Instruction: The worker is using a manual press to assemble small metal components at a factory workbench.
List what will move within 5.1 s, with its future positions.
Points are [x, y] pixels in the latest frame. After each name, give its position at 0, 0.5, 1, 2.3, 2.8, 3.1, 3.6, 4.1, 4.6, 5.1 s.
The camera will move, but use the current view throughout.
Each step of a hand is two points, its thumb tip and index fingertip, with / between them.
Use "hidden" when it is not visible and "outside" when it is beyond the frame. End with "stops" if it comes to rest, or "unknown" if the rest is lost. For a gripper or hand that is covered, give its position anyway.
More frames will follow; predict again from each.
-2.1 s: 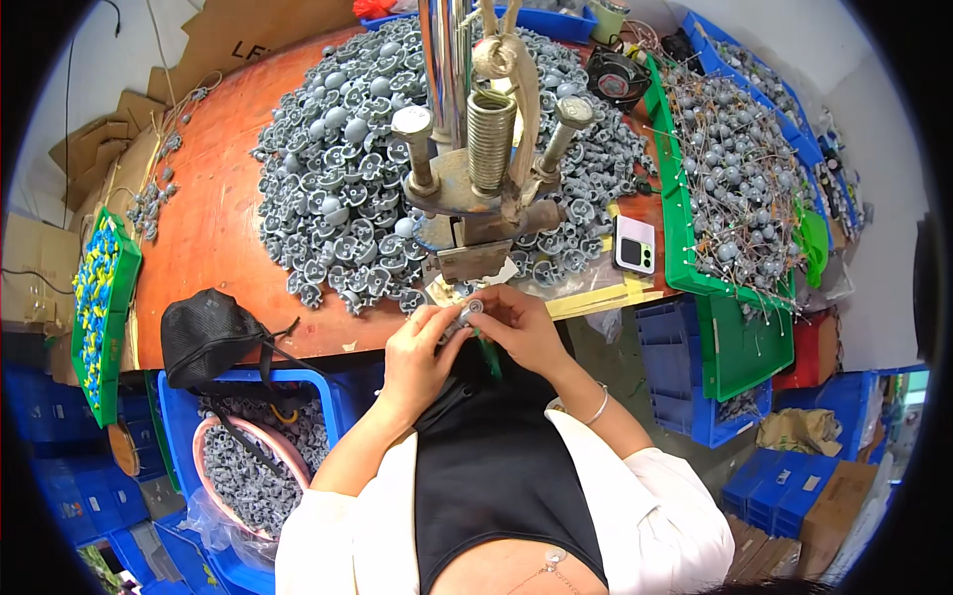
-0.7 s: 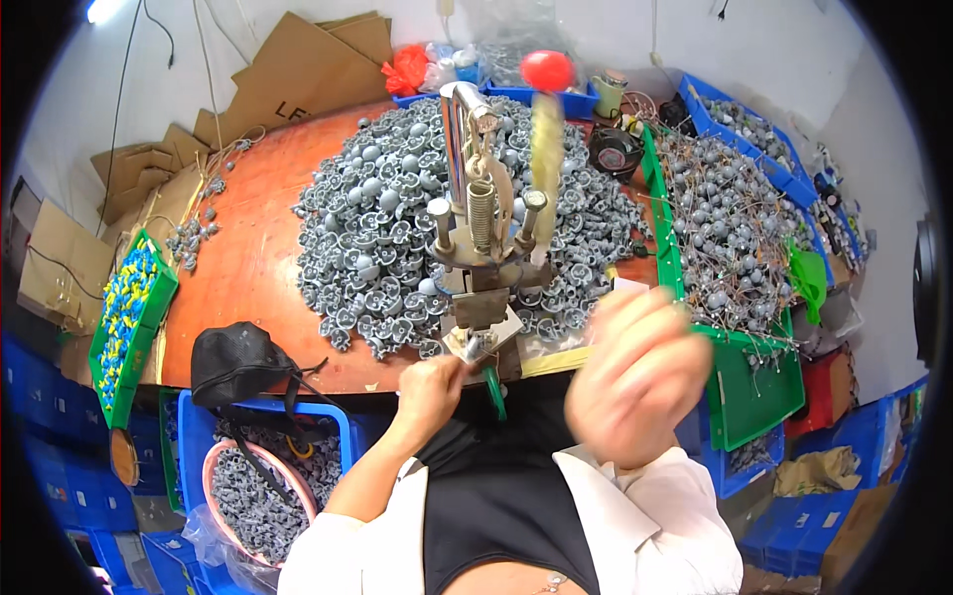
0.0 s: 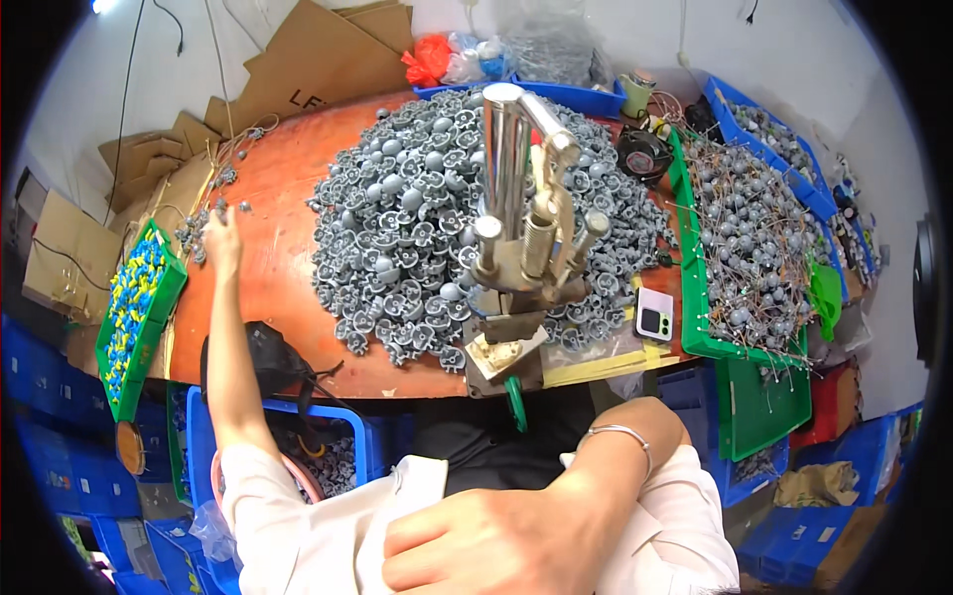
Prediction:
wire with gray ball: hidden hidden [770, 275] [634, 421] [537, 414] [555, 410] [555, 420] [495, 384] stops
gray plastic half shell: hidden hidden hidden [474, 342] [485, 348] [501, 352] stops
gray plastic half shell: hidden hidden hidden hidden hidden hidden [338, 242] [471, 357] [467, 346] [460, 351]
left hand: [227, 210]/[222, 209] [321, 183]/[321, 179] [336, 186]/[338, 177] [474, 361]/[478, 343] [502, 359]/[498, 334] [342, 255]/[333, 239] [352, 250]/[348, 248] [458, 355]/[464, 338] [454, 350]/[464, 333] [446, 348]/[468, 334]
right hand: outside [587, 407]/[573, 384] [777, 261]/[771, 263] [683, 394]/[676, 405] [560, 435]/[537, 411] [570, 426]/[561, 428] [577, 413]/[574, 414] [504, 390]/[509, 408] stops

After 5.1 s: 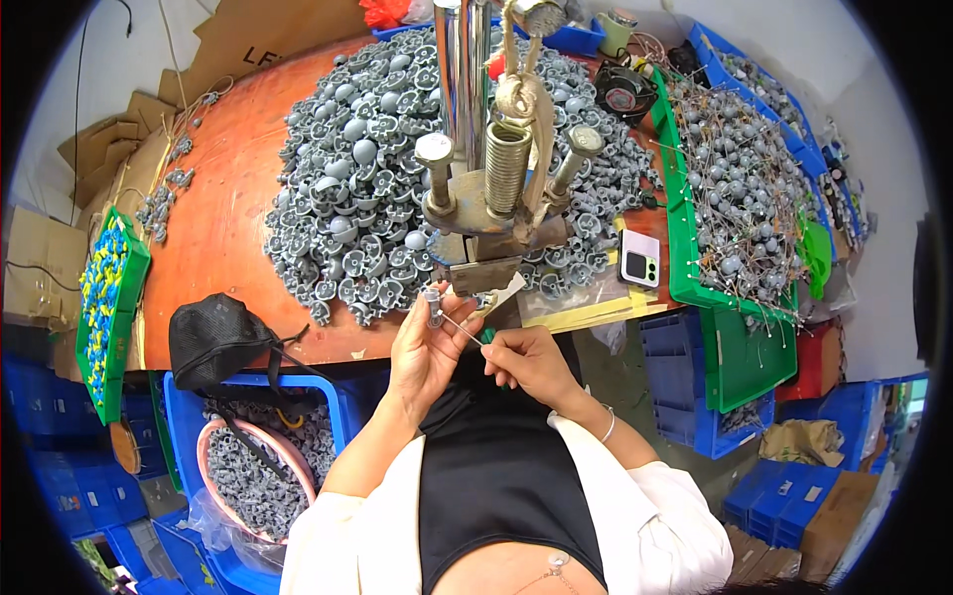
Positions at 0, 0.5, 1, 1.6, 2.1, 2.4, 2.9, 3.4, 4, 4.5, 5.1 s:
press lever with red knob: [497, 82] [497, 82] [497, 82] [497, 82] [581, 112] [614, 361] [567, 353] [511, 100] stops
wire with gray ball: [471, 335] [471, 336] [488, 323] [472, 306] [455, 305] [458, 303] [457, 302] [375, 290] hidden hidden hidden
wire with gray ball: hidden hidden hidden hidden hidden hidden hidden hidden [810, 130] [724, 266] [532, 395]
gray plastic half shell: [435, 302] [463, 332] hidden hidden hidden hidden hidden hidden hidden hidden hidden
left hand: [419, 300]/[442, 283] [457, 340]/[470, 316] [430, 322]/[414, 297] [464, 312]/[463, 296] [464, 312]/[461, 296] [462, 312]/[460, 299] [452, 310]/[452, 300] [286, 275]/[305, 277] [299, 239]/[288, 228] [303, 236]/[297, 229] [314, 227]/[308, 209]
right hand: [487, 346]/[492, 369] [482, 343]/[479, 357] [502, 320]/[503, 317] [486, 315]/[492, 298] [557, 196]/[587, 122] [546, 354]/[580, 349] [526, 380]/[559, 367] [725, 154]/[729, 159] [847, 127]/[841, 125] [798, 242]/[783, 249] [553, 405]/[561, 402]

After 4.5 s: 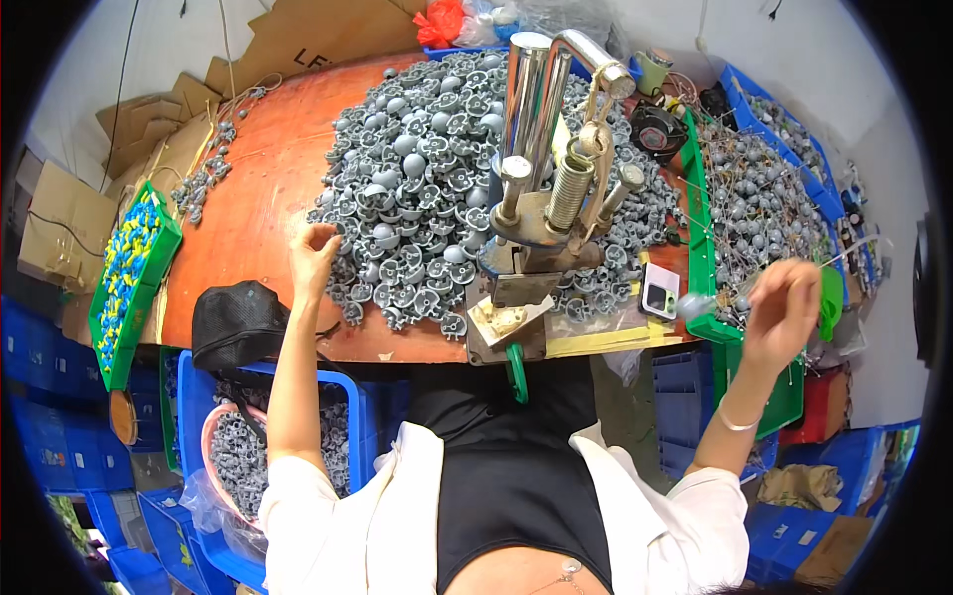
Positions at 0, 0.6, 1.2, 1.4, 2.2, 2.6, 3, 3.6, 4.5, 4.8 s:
wire with gray ball: [737, 297] [553, 406] [531, 399] [526, 403] [515, 404] [514, 399] [523, 391] [529, 365] [512, 349] [514, 351]
gray plastic half shell: hidden [342, 228] [495, 314] [498, 318] [509, 315] stops
gray plastic half shell: hidden hidden hidden hidden hidden hidden hidden [458, 259] [488, 325] [506, 350]
left hand: [340, 238]/[335, 231] [354, 231]/[350, 212] [515, 325]/[498, 307] [516, 328]/[501, 306] [507, 330]/[508, 311] [460, 272]/[465, 260] [471, 267]/[474, 251] [455, 266]/[460, 256] [465, 335]/[478, 319] [475, 354]/[495, 343]
right hand: [805, 277]/[791, 283] [572, 417]/[580, 415] [546, 428]/[547, 424] [544, 421]/[539, 417] [528, 426]/[541, 421] [535, 423]/[543, 421] [541, 417]/[547, 417] [537, 372]/[538, 373] [524, 349]/[532, 376] [514, 356]/[515, 349]

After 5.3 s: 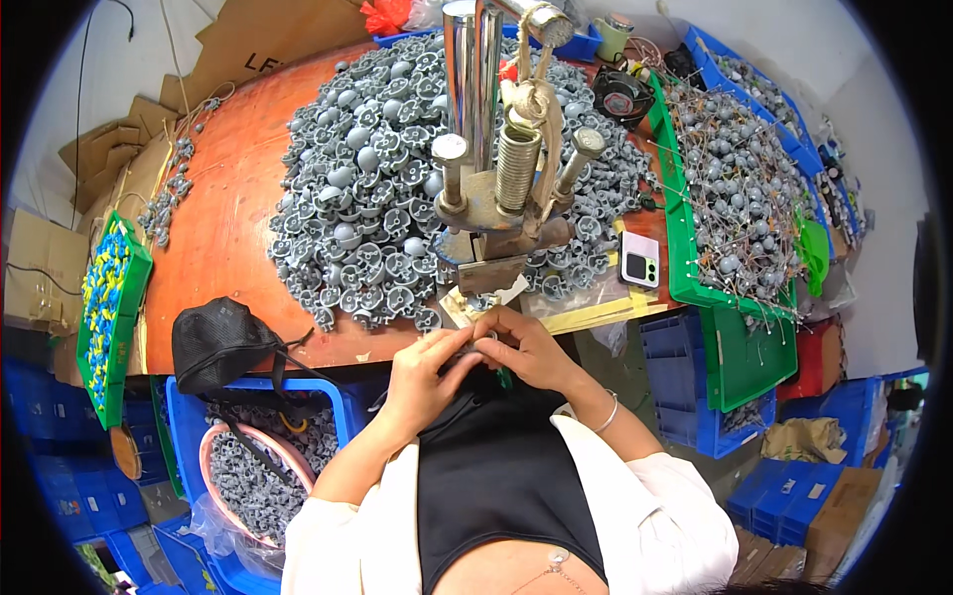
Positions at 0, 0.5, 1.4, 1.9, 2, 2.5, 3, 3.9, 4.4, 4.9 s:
press lever with red knob: [508, 89] [508, 89] [605, 357] [526, 102] stops
wire with gray ball: [474, 342] [478, 308] [467, 305] [367, 291] [239, 229] [183, 230] stops
wire with gray ball: hidden hidden hidden hidden [782, 146] [734, 219] [679, 314] [636, 313] [623, 293] [609, 320]
gray plastic half shell: hidden hidden hidden hidden hidden hidden [292, 201] [485, 303] stops
left hand: [470, 357]/[473, 330] [468, 311]/[465, 297] [463, 314]/[456, 304] [280, 292]/[298, 300] [196, 247]/[208, 243] [295, 197]/[286, 200] [303, 205]/[293, 198] [476, 318]/[478, 300] [472, 316]/[480, 299] [280, 196]/[280, 188]
right hand: [485, 340]/[485, 331] [485, 318]/[490, 299] [550, 377]/[578, 348] [749, 162]/[754, 166] [779, 150]/[778, 154] [774, 178]/[753, 170] [717, 272]/[688, 270] [651, 310]/[627, 329] [635, 304]/[610, 299] [616, 331]/[599, 335]

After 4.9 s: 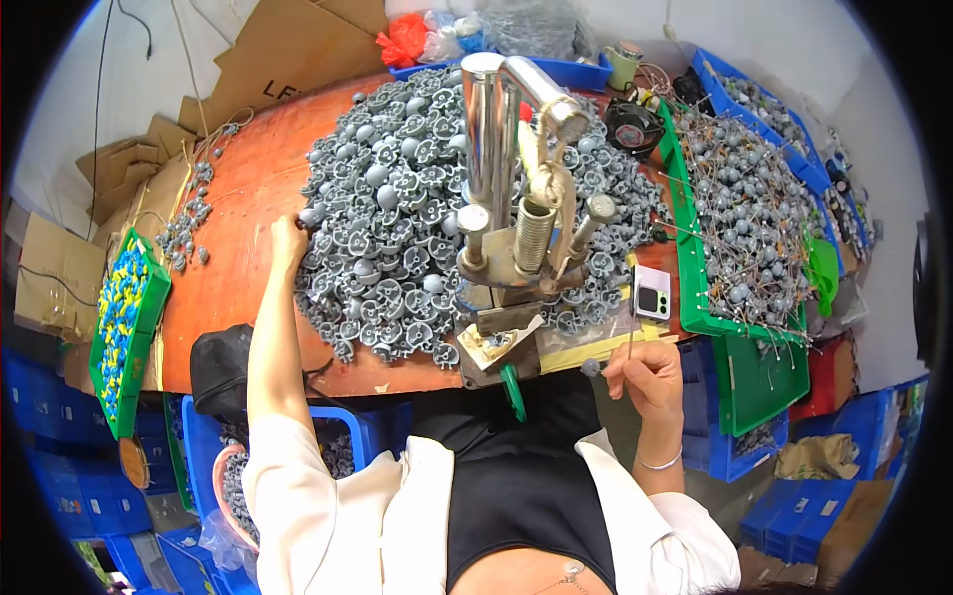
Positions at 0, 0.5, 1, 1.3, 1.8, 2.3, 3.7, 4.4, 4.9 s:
press lever with red knob: [529, 149] [529, 149] [529, 149] [529, 149] [529, 149] [529, 149] [605, 387] [533, 152] [533, 152]
wire with gray ball: [621, 354] [519, 376] [485, 370] [481, 370] [504, 385] [492, 371] [484, 335] [425, 351] hidden
wire with gray ball: hidden hidden hidden hidden hidden hidden hidden [760, 191] [765, 213]
gray plastic half shell: [308, 219] [366, 287] [453, 343] [454, 344] [494, 373] hidden hidden hidden hidden
left hand: [299, 224]/[299, 216] [382, 287]/[376, 274] [439, 338]/[452, 316] [449, 345]/[453, 320] [489, 390]/[504, 376] [496, 379]/[491, 359] [484, 344]/[481, 329] [363, 343]/[381, 354] [191, 264]/[193, 252]
right hand: [627, 365]/[611, 368] [532, 382]/[529, 390] [494, 380]/[506, 395] [491, 389]/[507, 401] [523, 370]/[515, 371] [501, 364]/[500, 353] [577, 449]/[599, 443] [761, 194]/[760, 195] [767, 209]/[770, 214]

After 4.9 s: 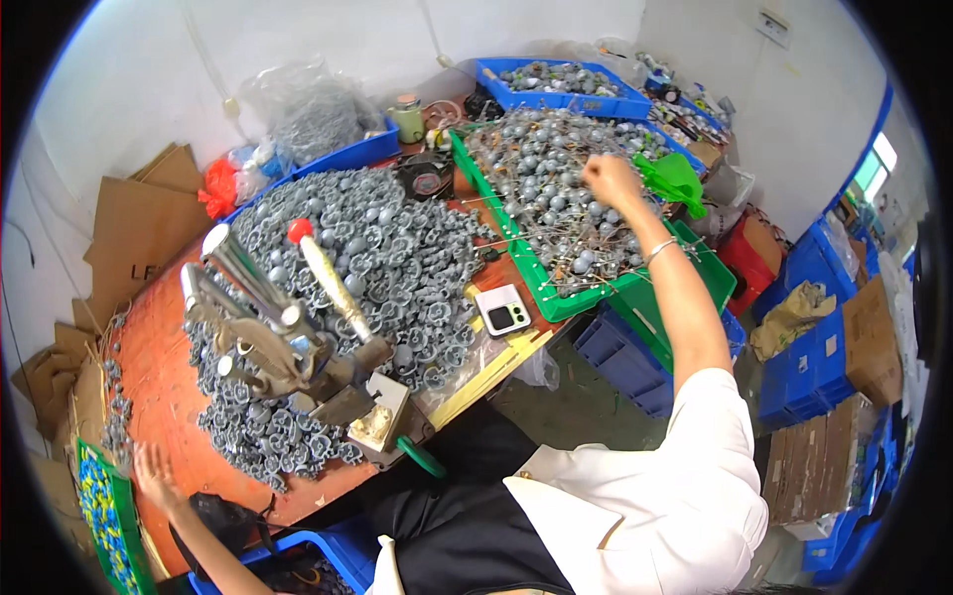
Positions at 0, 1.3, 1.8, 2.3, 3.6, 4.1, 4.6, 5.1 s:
wire with gray ball: [587, 176] [450, 439] [450, 454] [441, 446] [427, 461] [403, 454] [399, 454] [396, 459]
gray plastic half shell: hidden [345, 449] [372, 421] stops
left hand: [138, 453]/[135, 442] [352, 445]/[349, 427] [397, 422]/[375, 406] [315, 410]/[311, 409] [292, 399]/[292, 384] [352, 444]/[339, 420] [360, 441]/[350, 413] [361, 445]/[353, 415]
right hand: [587, 171]/[593, 173] [477, 445]/[472, 447] [472, 462]/[468, 462] [460, 464]/[461, 465] [454, 465]/[450, 464] [429, 459]/[422, 459] [416, 463]/[439, 482] [408, 468]/[429, 486]

